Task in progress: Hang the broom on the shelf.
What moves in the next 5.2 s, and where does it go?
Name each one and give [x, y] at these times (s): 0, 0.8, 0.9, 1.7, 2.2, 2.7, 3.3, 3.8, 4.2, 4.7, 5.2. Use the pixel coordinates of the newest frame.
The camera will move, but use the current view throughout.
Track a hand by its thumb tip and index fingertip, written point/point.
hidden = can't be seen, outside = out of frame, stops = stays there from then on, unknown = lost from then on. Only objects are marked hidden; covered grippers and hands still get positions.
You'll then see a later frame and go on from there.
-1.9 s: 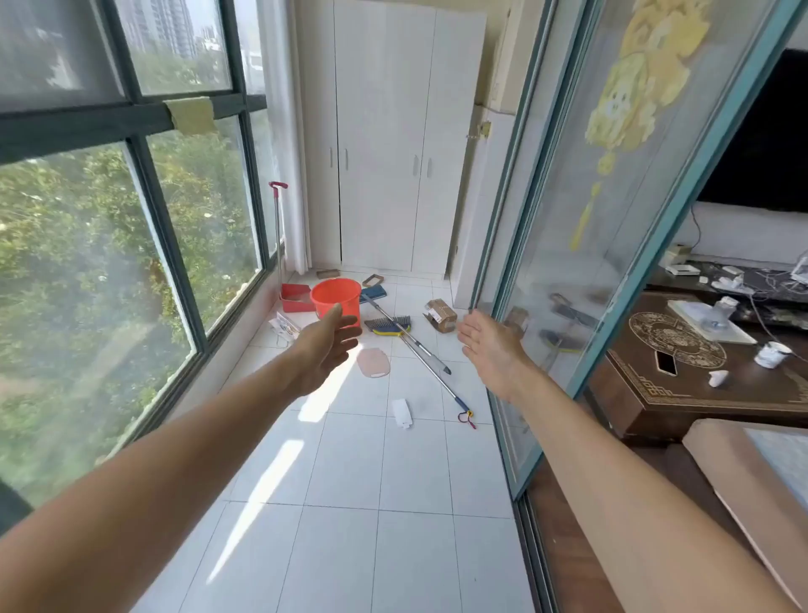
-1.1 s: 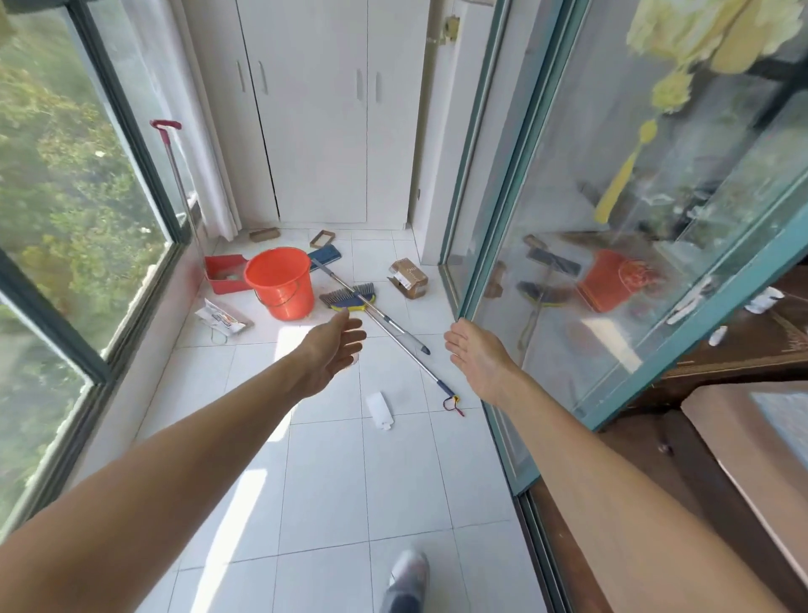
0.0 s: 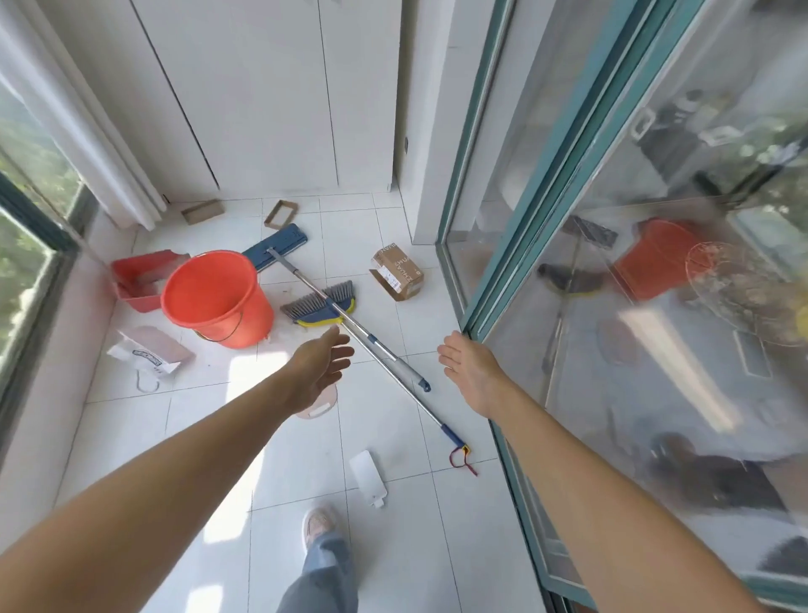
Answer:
broom with yellow and blue head and red loop: [389, 372] [389, 372] [389, 372] [386, 377] [380, 337] [381, 289] [357, 288] [344, 268] [324, 258] [297, 277] [228, 359]
left hand: [337, 328]/[353, 340] [389, 371]/[392, 376] [392, 380]/[395, 384] [394, 391]/[397, 385] [402, 355]/[404, 348] [387, 300]/[389, 296] [350, 237]/[355, 226] [283, 139]/[293, 140] [211, 101]/[226, 79] [121, 46]/[133, 54] outside
right hand: [448, 336]/[438, 343] [443, 398]/[443, 396] [444, 408]/[445, 404] [431, 434]/[423, 419] [428, 370]/[419, 367] [405, 298]/[402, 292] [361, 233]/[362, 226] [307, 181]/[304, 173] [274, 157]/[275, 155] [233, 178]/[230, 172] [108, 291]/[87, 281]

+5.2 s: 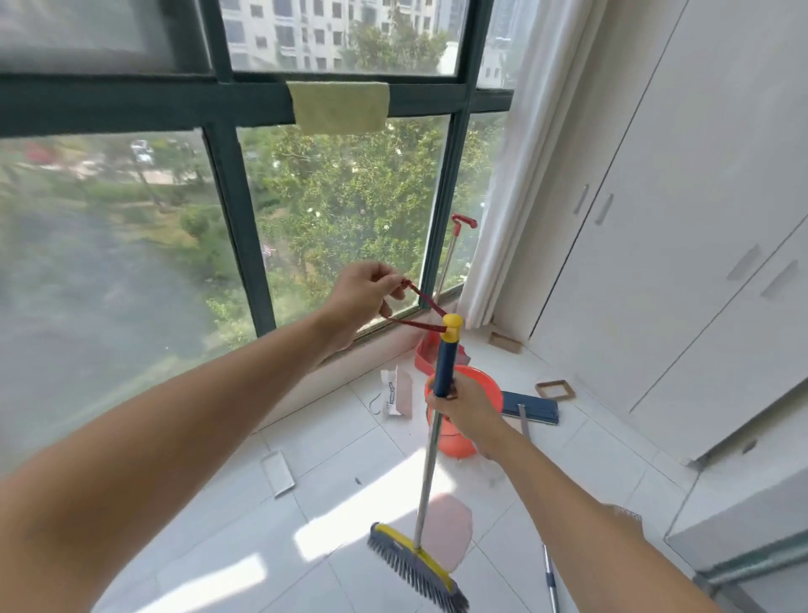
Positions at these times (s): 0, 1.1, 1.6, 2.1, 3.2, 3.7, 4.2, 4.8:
broom with yellow and blue head and red loop: [429, 470] outside outside hidden hidden hidden hidden hidden
left hand: [396, 278]/[402, 285] outside unknown
right hand: [430, 400]/[428, 388] outside unknown

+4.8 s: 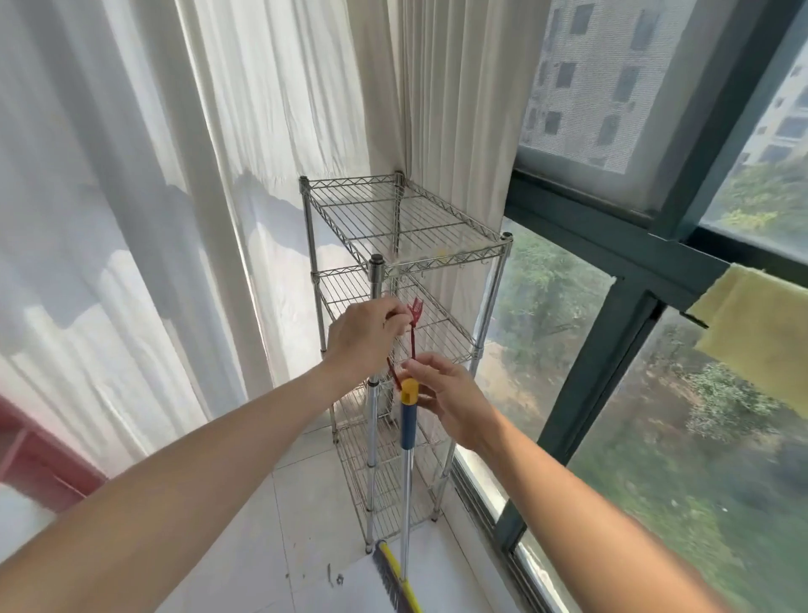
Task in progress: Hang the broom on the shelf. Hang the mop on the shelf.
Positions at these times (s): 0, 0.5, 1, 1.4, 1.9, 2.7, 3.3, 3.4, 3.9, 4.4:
broom with yellow and blue head and red loop: [407, 499] [384, 427] [392, 398] [397, 405] [401, 404] [389, 414] [389, 414] [389, 414] hidden hidden
left hand: [408, 309]/[410, 316] [382, 291]/[387, 296] [389, 276]/[390, 280] [391, 291]/[390, 294] [393, 298]/[394, 291] [393, 327]/[395, 322] [460, 413]/[469, 416] [488, 432]/[498, 437] outside unknown
right hand: [405, 364]/[402, 372] [409, 296]/[409, 298] [410, 273]/[413, 276] [403, 295]/[404, 296] [410, 307]/[400, 299] [418, 330]/[410, 324] [503, 453]/[499, 443] [535, 483]/[529, 471] outside unknown

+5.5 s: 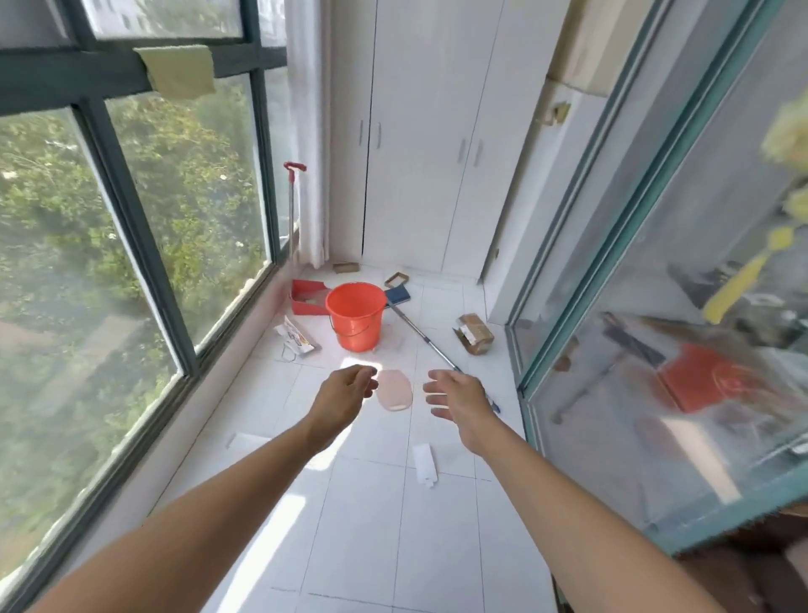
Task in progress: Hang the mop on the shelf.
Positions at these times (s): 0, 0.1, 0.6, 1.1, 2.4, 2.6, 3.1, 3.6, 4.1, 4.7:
flat mop with blue head and gray grip: [433, 346] [433, 346] [433, 346] [433, 346] [433, 346] [433, 346] [433, 346] [436, 349] [434, 346] [440, 307]
left hand: [371, 369]/[382, 376] [380, 344]/[391, 352] [432, 303]/[439, 311] [482, 262]/[486, 271] [464, 269]/[466, 274] [463, 298]/[465, 302] [457, 348]/[458, 352] [459, 359]/[460, 363] [455, 354]/[456, 357] [460, 312]/[463, 315]
right hand: [438, 376]/[426, 377] [447, 354]/[437, 356] [484, 323]/[476, 325] [523, 271]/[517, 274] [503, 289]/[498, 292] [499, 316]/[496, 318] [488, 372]/[488, 371] [482, 389]/[482, 390] [482, 388]/[479, 384] [483, 320]/[480, 316]

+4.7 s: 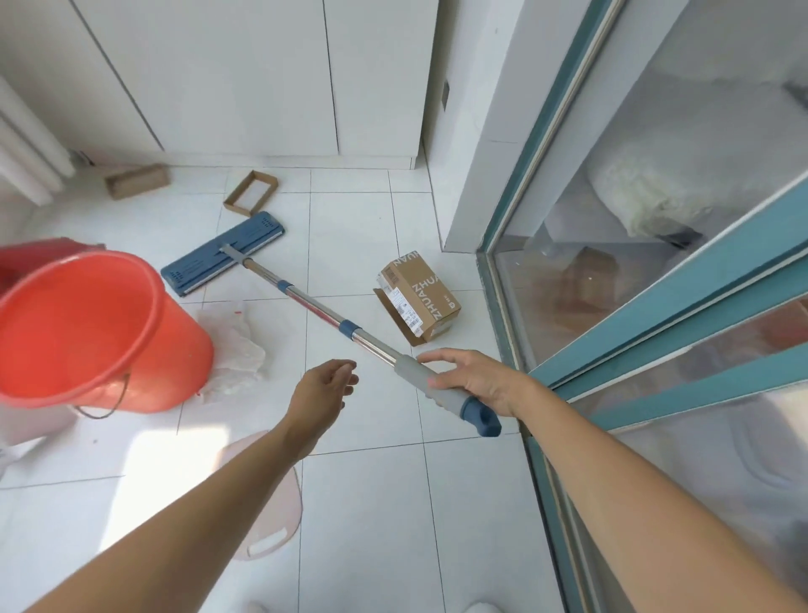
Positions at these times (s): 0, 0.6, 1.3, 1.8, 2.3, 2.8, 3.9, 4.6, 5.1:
flat mop with blue head and gray grip: [307, 301] [161, 183] [77, 76] [37, 6] [59, 14] outside outside hidden hidden
left hand: [344, 364]/[358, 364] outside outside outside outside unknown
right hand: [426, 384]/[415, 363] [146, 45]/[104, 75] outside outside outside outside unknown

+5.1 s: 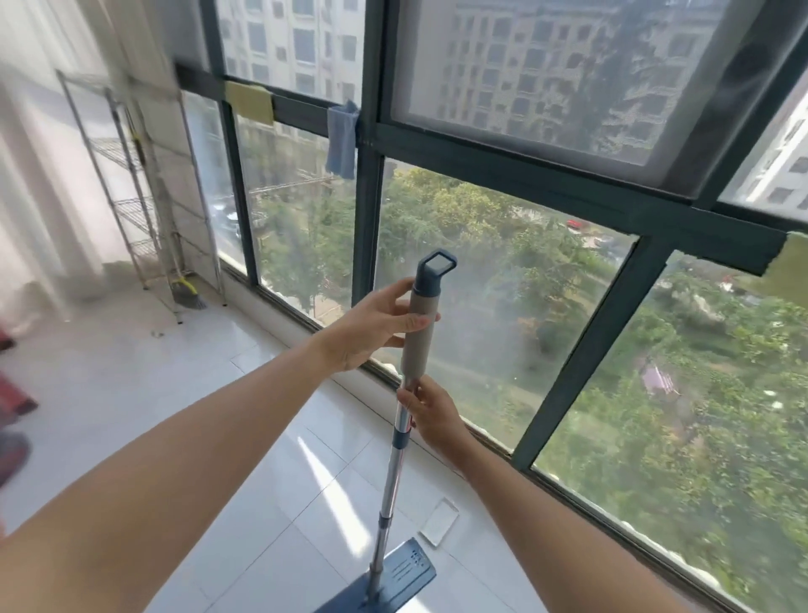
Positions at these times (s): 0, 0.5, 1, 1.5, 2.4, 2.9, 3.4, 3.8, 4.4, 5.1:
flat mop with blue head and gray grip: [393, 480] [367, 376] [338, 325] [261, 284] [183, 219] [171, 196] [139, 173] [133, 167] [151, 155] [158, 159]
left hand: [431, 321]/[439, 291] [382, 236]/[386, 216] [320, 203]/[317, 187] [237, 174]/[232, 159] [162, 133]/[158, 121] [150, 127]/[145, 116] [122, 110]/[117, 101] [124, 109]/[120, 101] [143, 106]/[140, 100] [141, 107]/[134, 103]
right hand: [398, 394]/[403, 400] [360, 324]/[364, 325] [316, 283]/[317, 290] [243, 252]/[249, 254] [171, 198]/[170, 200] [159, 181]/[161, 184] [133, 158]/[134, 158] [131, 152]/[132, 151] [146, 135]/[151, 138] [145, 135]/[149, 139]

